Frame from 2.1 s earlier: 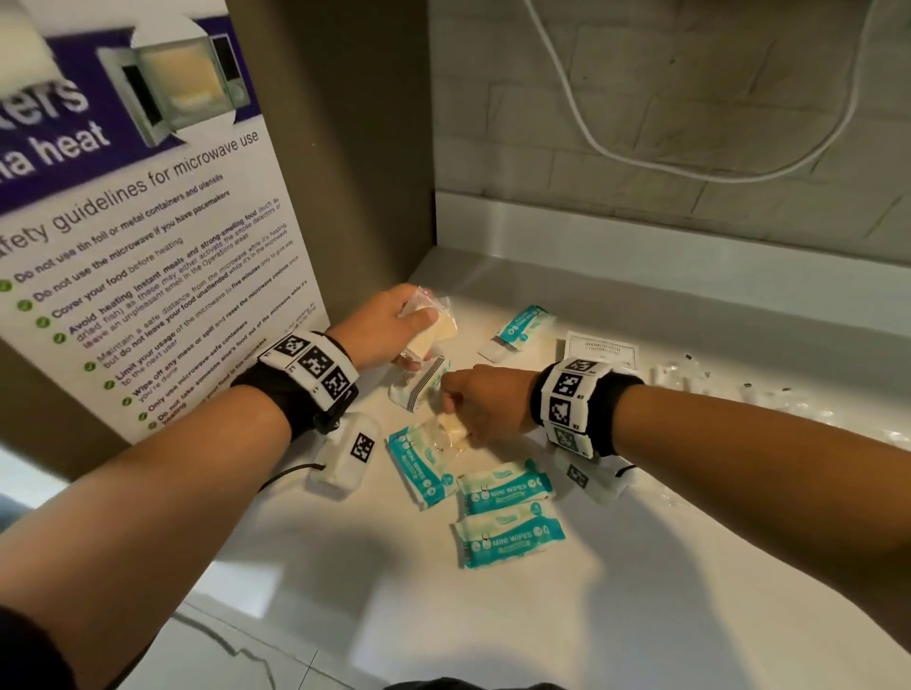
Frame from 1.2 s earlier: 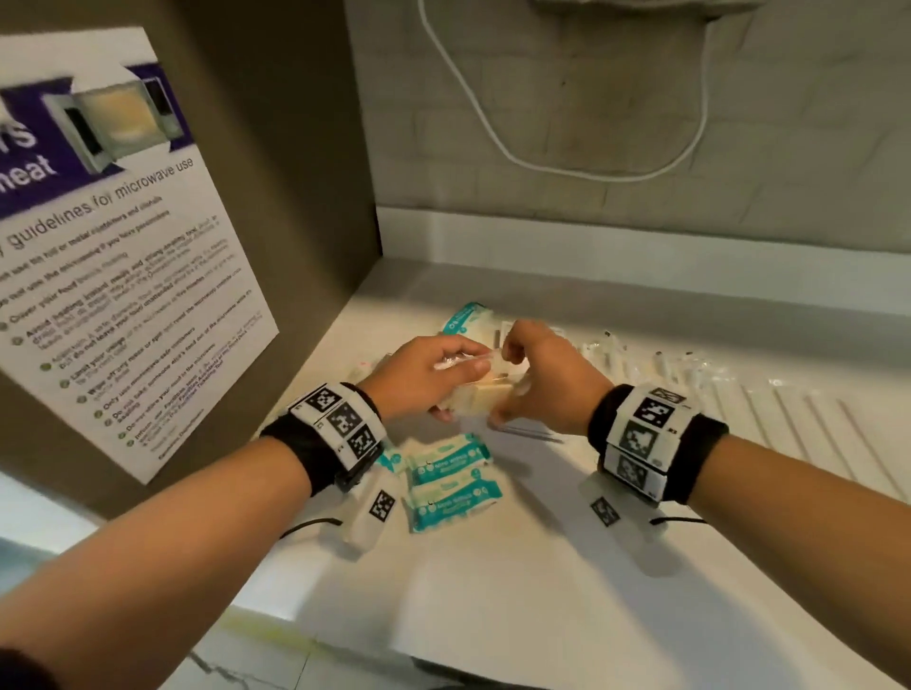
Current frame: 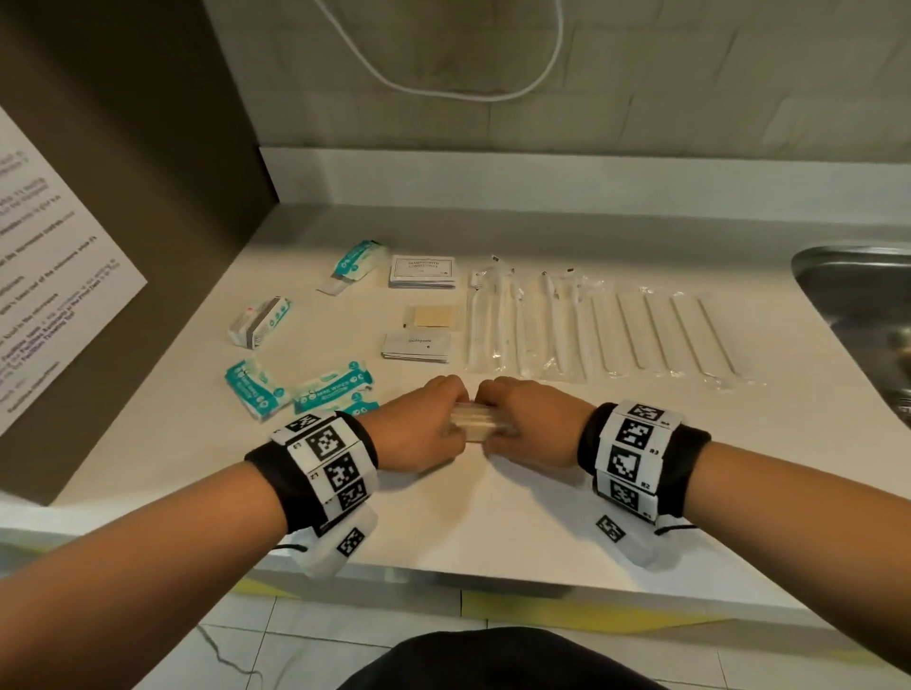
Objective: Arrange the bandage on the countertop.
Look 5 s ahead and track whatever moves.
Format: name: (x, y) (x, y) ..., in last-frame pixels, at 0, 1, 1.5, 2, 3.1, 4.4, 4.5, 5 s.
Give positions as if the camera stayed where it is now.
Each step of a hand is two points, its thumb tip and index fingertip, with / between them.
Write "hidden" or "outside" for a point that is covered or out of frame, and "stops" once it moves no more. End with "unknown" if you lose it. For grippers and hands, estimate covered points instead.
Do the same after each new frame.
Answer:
beige bandage packets in clear wrap: (477, 420) (470, 255) (429, 270) (401, 271) (403, 288) stops
flat beige wrapped bandage: (431, 316) (440, 318) (420, 258) hidden hidden hidden hidden hidden
left hand: (464, 435)/(464, 411) (430, 320)/(434, 305) (407, 260)/(407, 253) (401, 299)/(409, 271) (401, 313)/(402, 293) (406, 304)/(395, 283) stops
right hand: (486, 441)/(482, 416) (475, 286)/(488, 271) (447, 293)/(446, 273) (419, 302)/(427, 250) (419, 318)/(420, 295) (416, 308)/(437, 297) (417, 306)/(437, 299) (422, 305)/(442, 310)

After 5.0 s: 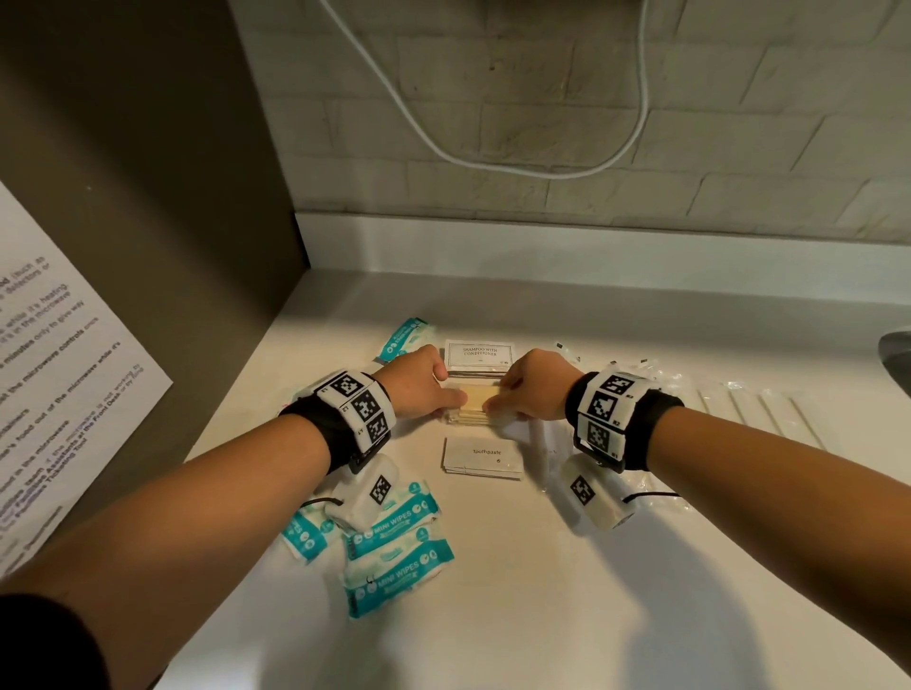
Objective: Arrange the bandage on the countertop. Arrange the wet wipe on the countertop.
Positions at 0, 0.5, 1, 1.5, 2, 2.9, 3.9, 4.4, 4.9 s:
teal mini wet wipe pack: (406, 339) (407, 341) (410, 334) (351, 357) (317, 419) (370, 449) (380, 437) (374, 429) (374, 429)
teal mini wet wipe pack: (306, 534) (306, 534) (306, 534) (306, 534) (306, 534) (306, 534) (369, 466) (360, 466) (360, 466)
teal mini wet wipe pack: (394, 522) (394, 522) (370, 526) (371, 488) (412, 376) (426, 356) (424, 350) (437, 346) (448, 345)
teal mini wet wipe pack: (399, 572) (399, 572) (380, 574) (370, 537) (406, 410) (419, 389) (413, 380) (425, 377) (436, 378)
teal mini wet wipe pack: (305, 416) (305, 416) (305, 416) (305, 416) hidden hidden hidden (308, 400) (338, 366)
left hand: (465, 400)/(446, 381) (402, 346)/(382, 327) (409, 362)/(380, 353) (343, 389)/(343, 344) (338, 438)/(323, 390) (352, 459)/(371, 420) (367, 479)/(386, 414) (319, 405)/(298, 368) (334, 393)/(332, 351)
right hand: (486, 406)/(509, 413) (395, 534)/(379, 451) (398, 593)/(359, 488) (376, 569)/(365, 463) (409, 440)/(414, 364) (418, 420)/(430, 342) (408, 412)/(428, 336) (417, 407)/(439, 334) (428, 407)/(450, 332)

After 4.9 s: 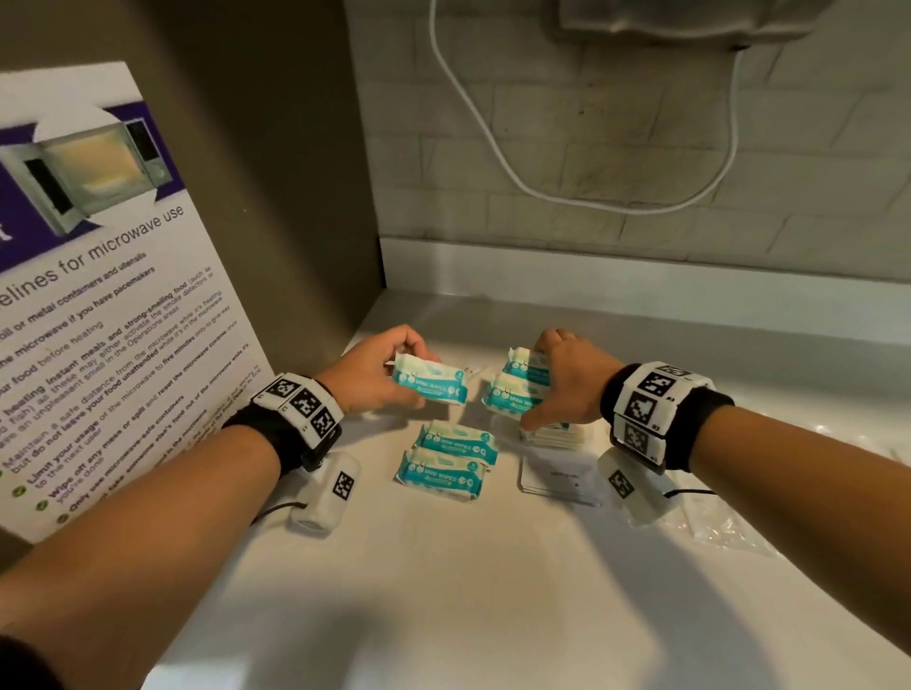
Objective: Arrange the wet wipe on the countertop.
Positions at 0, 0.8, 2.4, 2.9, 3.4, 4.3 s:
teal mini wet wipe pack: (527, 367) (536, 369) (465, 362) stops
teal mini wet wipe pack: (512, 398) (521, 400) (460, 384) stops
teal mini wet wipe pack: (430, 378) (465, 415) stops
small white paper sachet: (464, 381) (480, 376) (423, 340) hidden hidden hidden
left hand: (421, 405)/(422, 364) (473, 373)/(446, 362) (412, 334)/(423, 328) unknown
right hand: (513, 425)/(533, 354) (527, 423)/(544, 357) (468, 382)/(476, 332) unknown

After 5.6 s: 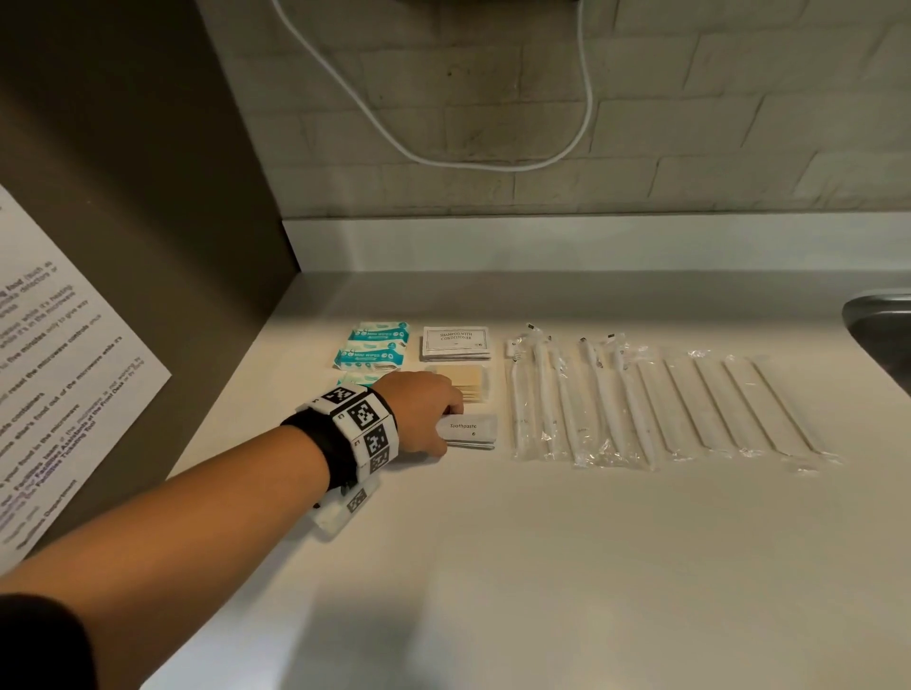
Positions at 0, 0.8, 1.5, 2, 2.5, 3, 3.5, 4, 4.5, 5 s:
teal mini wet wipe pack: hidden hidden (377, 415) (374, 411) (347, 417) (347, 417) (347, 417) (348, 415) (340, 418) (326, 424)
teal mini wet wipe pack: hidden hidden (364, 442) (360, 442) (335, 448) (335, 448) (335, 448) (335, 448) (335, 448) (325, 450)
teal mini wet wipe pack: (379, 331) (379, 331) (366, 335) (365, 344) (362, 343) (356, 346) (349, 342) (349, 343) (349, 343) (363, 344)
teal mini wet wipe pack: (370, 356) (370, 356) (366, 356) (361, 362) (351, 360) (362, 364) (357, 365) (338, 365) (338, 365) (370, 367)
teal mini wet wipe pack: (360, 378) (360, 378) (366, 383) (362, 381) (352, 386) (363, 389) (359, 389) (334, 387) (323, 394) (341, 395)

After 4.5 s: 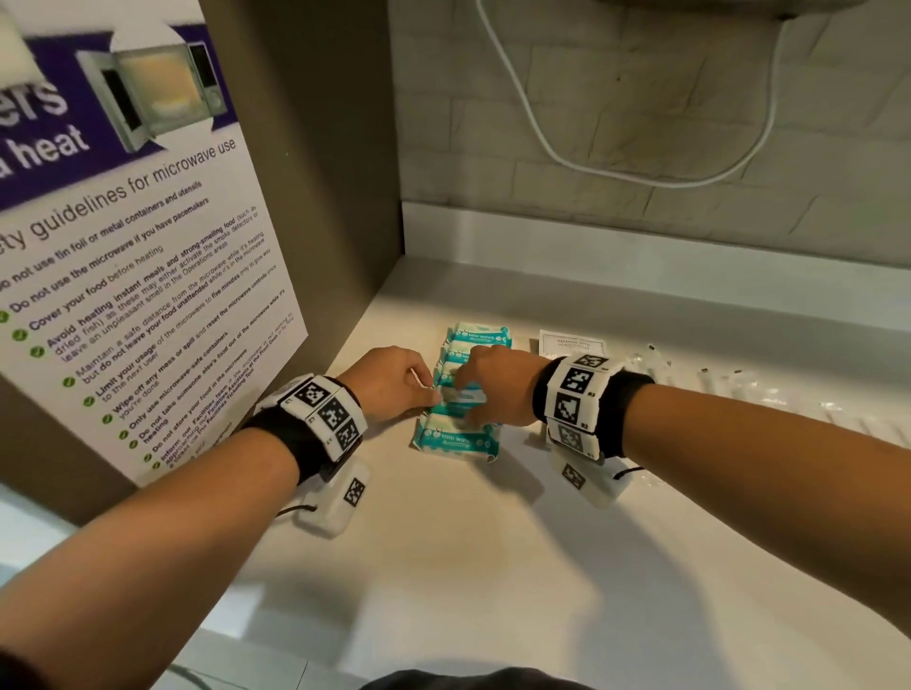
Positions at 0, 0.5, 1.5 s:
teal mini wet wipe pack: (458, 356) (485, 361) (490, 357)
left hand: (438, 396)/(429, 385) (458, 356)/(472, 334) (480, 348)/(479, 329)
right hand: (460, 419)/(461, 394) (457, 450)/(450, 401) (464, 436)/(464, 399)

